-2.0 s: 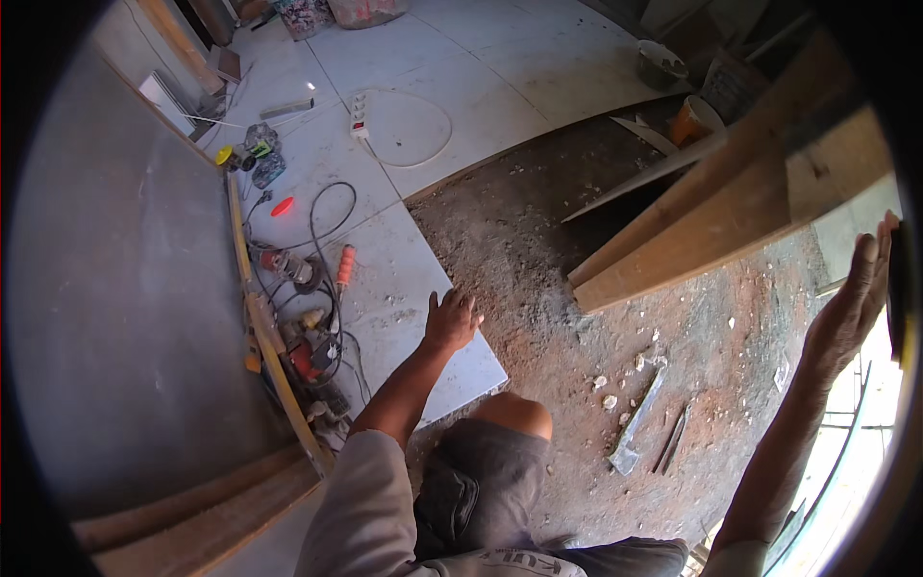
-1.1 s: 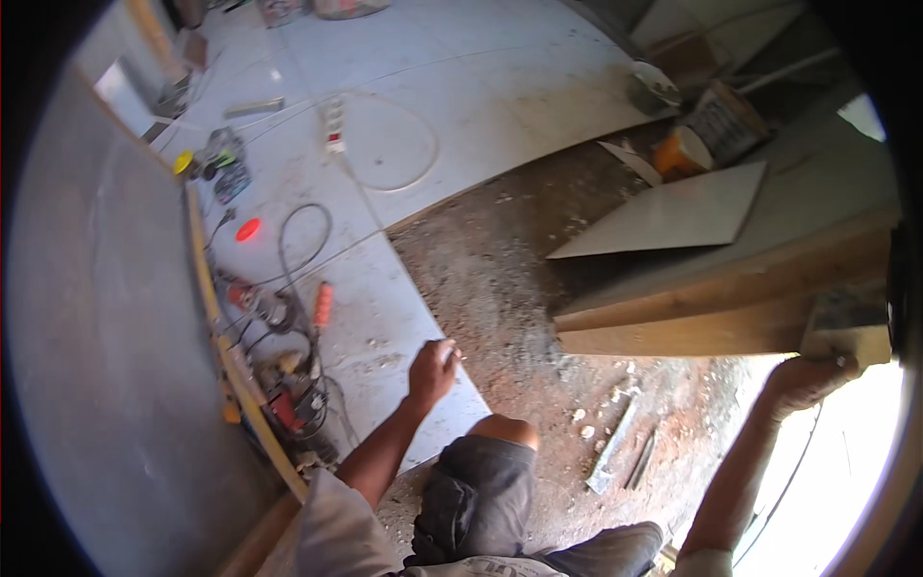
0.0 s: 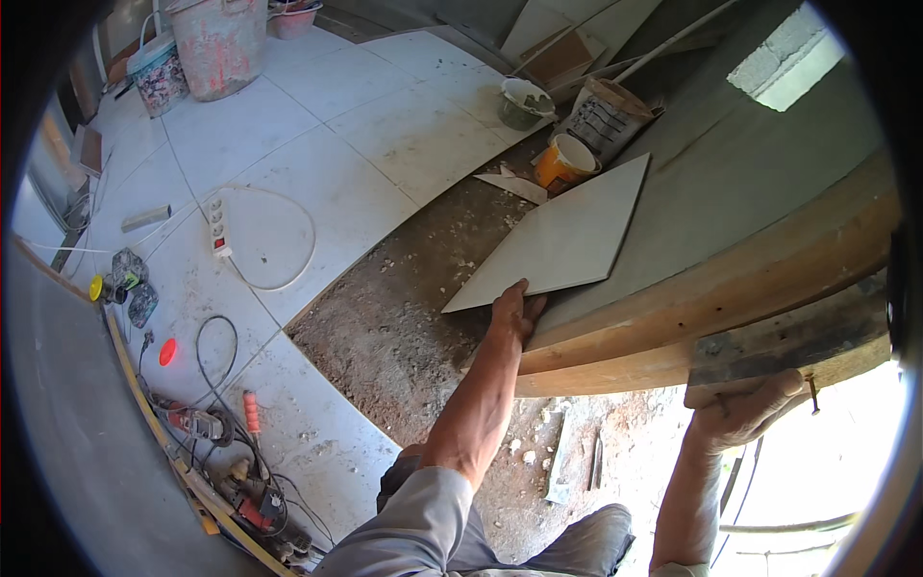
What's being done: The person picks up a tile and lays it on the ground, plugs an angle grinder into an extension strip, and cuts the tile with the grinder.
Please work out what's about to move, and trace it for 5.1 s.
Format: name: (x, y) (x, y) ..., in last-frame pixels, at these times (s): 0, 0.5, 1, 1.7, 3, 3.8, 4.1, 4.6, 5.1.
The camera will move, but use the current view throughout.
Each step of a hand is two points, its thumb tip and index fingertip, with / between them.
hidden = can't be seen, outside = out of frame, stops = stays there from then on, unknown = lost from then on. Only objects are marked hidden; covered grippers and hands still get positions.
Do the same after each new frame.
large white square tile: (562, 242) (570, 232) (572, 241) (575, 288) (523, 268) (482, 282) (385, 303) (434, 403) (407, 403)
left hand: (523, 277)/(522, 276) (551, 283)/(546, 245) (514, 296)/(526, 261) (490, 327)/(473, 322) (466, 326)/(446, 326) (396, 386)/(380, 355) (280, 232)/(274, 211) (226, 236)/(223, 163) (273, 275)/(278, 260)
right hand: (741, 375)/(794, 356) (707, 398)/(782, 371) (759, 366)/(801, 332) (771, 350)/(804, 301) (485, 292)/(493, 278) (472, 448)/(483, 399) (483, 470)/(485, 429) (453, 497)/(464, 448) (500, 497)/(509, 464)

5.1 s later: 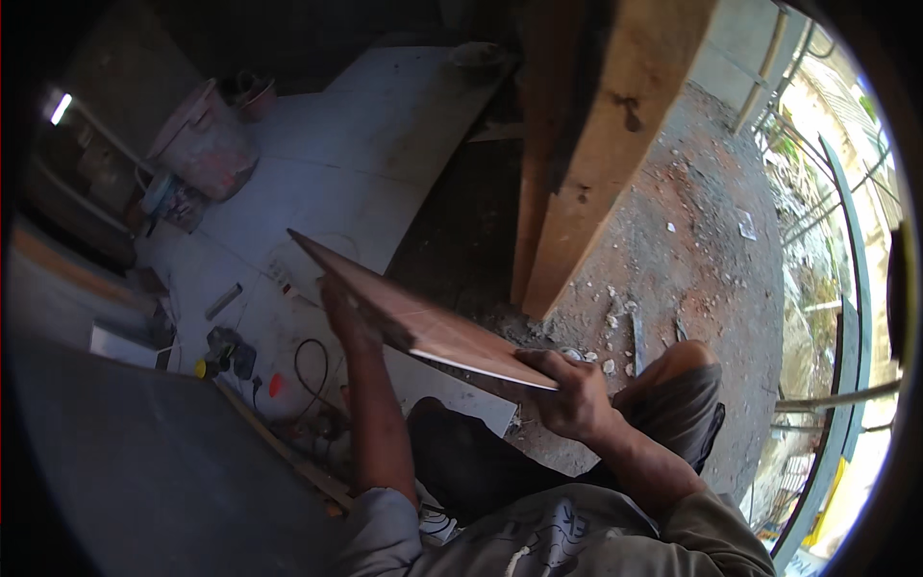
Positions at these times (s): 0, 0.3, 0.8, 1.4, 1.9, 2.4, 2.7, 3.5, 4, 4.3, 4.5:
large white square tile: (411, 320) (437, 324) (437, 388) (504, 357) (662, 343) (695, 336) (688, 329) (659, 363) (681, 348) stops
left hand: (327, 287)/(330, 277) (352, 288)/(369, 284) (346, 308)/(363, 301) (350, 306)/(367, 295) (428, 362)/(442, 352) (525, 384)/(525, 378) (564, 348)/(563, 343) (581, 341)/(578, 339) (630, 296)/(622, 296) (648, 264)/(641, 268) (650, 255)/(644, 260)
right hand: (536, 392)/(528, 355) (561, 384)/(560, 357) (550, 416)/(548, 386) (645, 416)/(654, 390) (779, 375)/(775, 352) (774, 335)/(764, 329) (763, 318)/(756, 312) (721, 341)/(729, 344) (732, 346)/(734, 354) (735, 358)/(737, 370) (730, 365)/(730, 380)

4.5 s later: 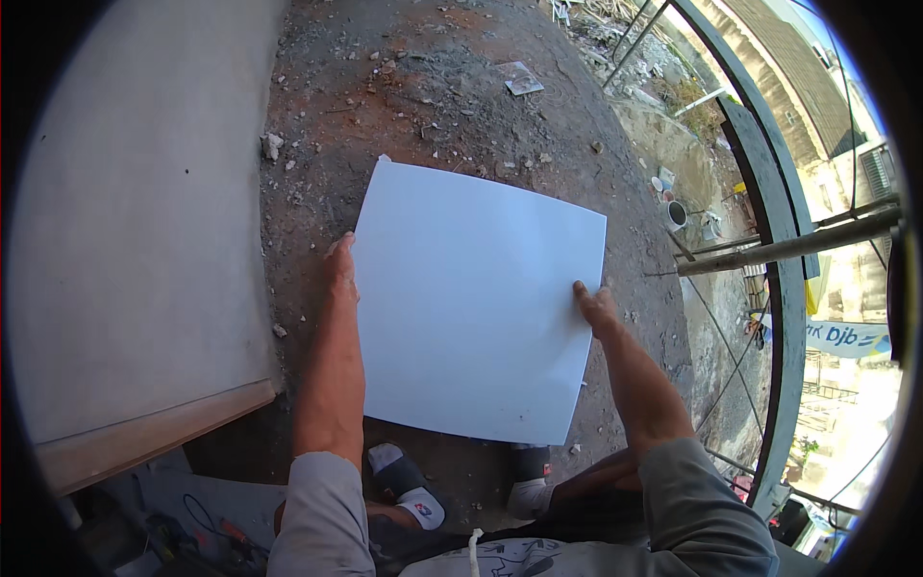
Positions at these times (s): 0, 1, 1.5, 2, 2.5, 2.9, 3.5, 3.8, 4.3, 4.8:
large white square tile: (476, 303) (467, 312) (465, 311) (489, 305) (458, 307) (453, 323) (453, 329) (452, 340) (447, 342) (457, 336)
left hand: (351, 232)/(360, 234) (364, 289)/(360, 289) (483, 421)/(493, 432) (408, 440)/(435, 425) (411, 453)/(439, 437) (385, 456)/(417, 431) (397, 463)/(423, 439) (410, 460)/(430, 443) (404, 460)/(426, 445) (422, 454)/(443, 438)
right hand: (575, 282)/(590, 292) (567, 285)/(583, 294) (563, 285)/(576, 295) (585, 241)/(574, 252) (609, 221)/(573, 240) (485, 333)/(495, 317) (487, 331)/(493, 322) (513, 323)/(511, 321) (490, 330)/(478, 334) (542, 310)/(520, 315)

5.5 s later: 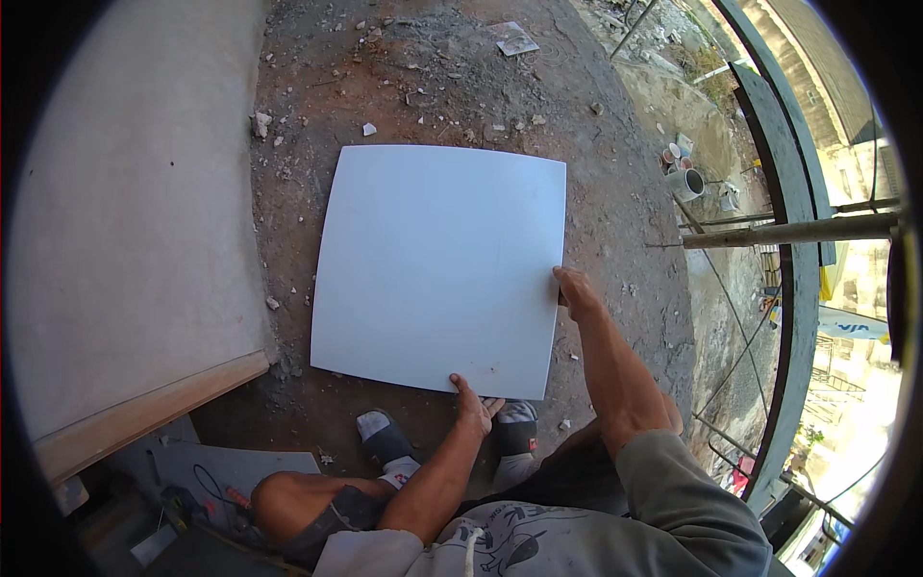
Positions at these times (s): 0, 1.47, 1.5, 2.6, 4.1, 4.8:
large white square tile: (440, 270) (383, 277) stops
red and black angle grinder: hidden (227, 551) (227, 551) (240, 529) (178, 564) outside
left hand: (450, 372)/(477, 374) (376, 383)/(376, 380) (370, 393)/(371, 388) (236, 514)/(248, 522) (185, 532)/(186, 512) (226, 550)/(214, 541)
right hand: (557, 265)/(548, 278) (440, 275)/(442, 255) (435, 285)/(435, 265) (148, 359)/(160, 300) (144, 380)/(156, 322) (212, 556)/(205, 533)

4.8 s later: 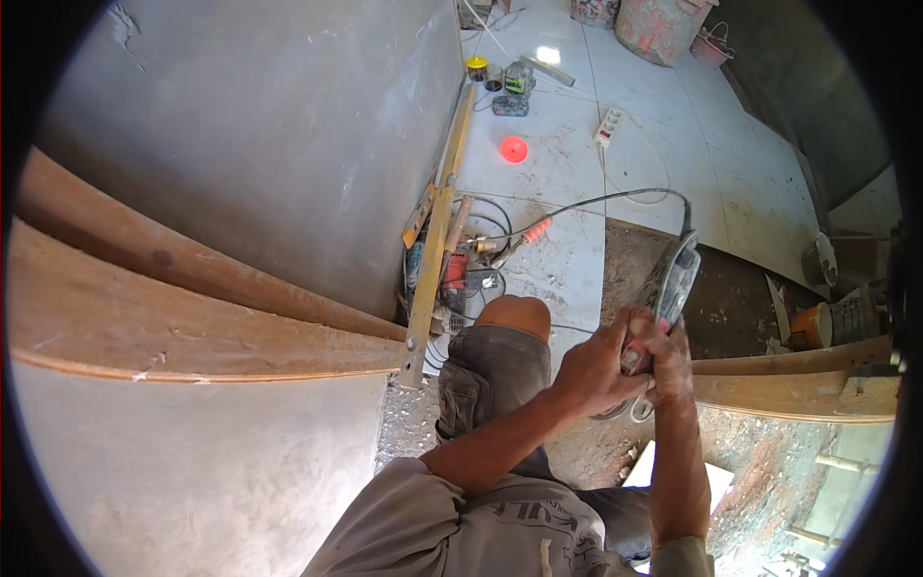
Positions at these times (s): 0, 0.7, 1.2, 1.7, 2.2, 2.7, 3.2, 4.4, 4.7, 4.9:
red and black angle grinder: (656, 320) (603, 161) (622, 161) (709, 187) (740, 336) (709, 405) (693, 402) (681, 487) (739, 537) (718, 576)
left hand: (651, 381)/(629, 307) (483, 314)/(482, 328) (475, 310)/(475, 310) (499, 196)/(507, 192) (656, 329)/(654, 324) (687, 397)/(679, 399) (674, 404)/(673, 410) (667, 509)/(708, 472) (618, 502)/(631, 479) (606, 482)/(613, 469)
right hand: (643, 325)/(645, 305) (647, 181)/(645, 175) (667, 190)/(667, 182) (752, 215)/(744, 205) (747, 363)/(741, 356) (711, 391)/(697, 390) (709, 401)/(689, 407) (704, 495)/(690, 464) (738, 549)/(735, 526) outside/(719, 567)

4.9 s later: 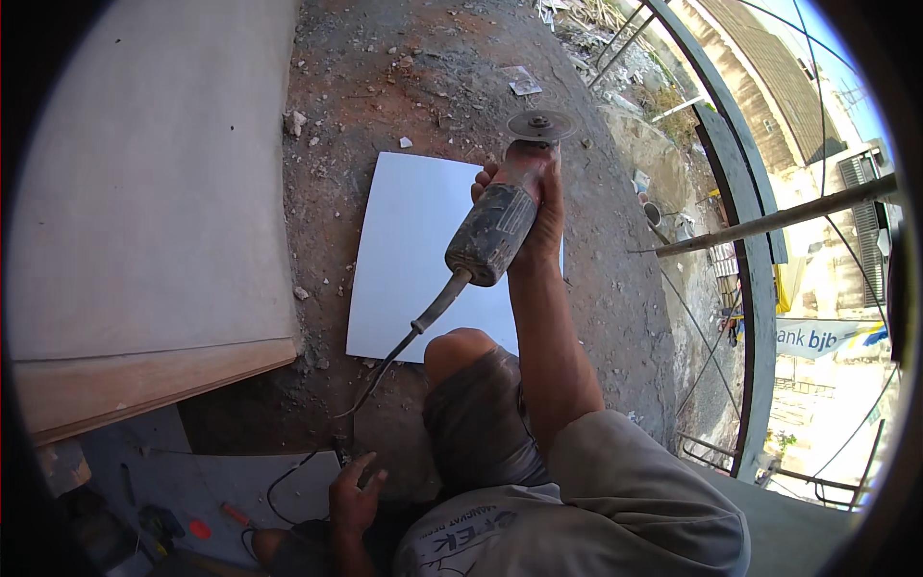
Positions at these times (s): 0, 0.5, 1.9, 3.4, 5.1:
red and black angle grinder: (508, 209) (592, 289) (613, 324) hidden hidden
white extension strip: (134, 447) (134, 447) (134, 447) (134, 447) (200, 458)
left hand: (386, 473)/(373, 454) (327, 415)/(323, 412) (350, 457)/(335, 449) (208, 469)/(205, 471) (197, 461)/(186, 452)
right hand: (544, 170)/(503, 166) (608, 274)/(582, 278) (599, 335)/(611, 349) (163, 427)/(124, 389) (168, 397)/(124, 349)

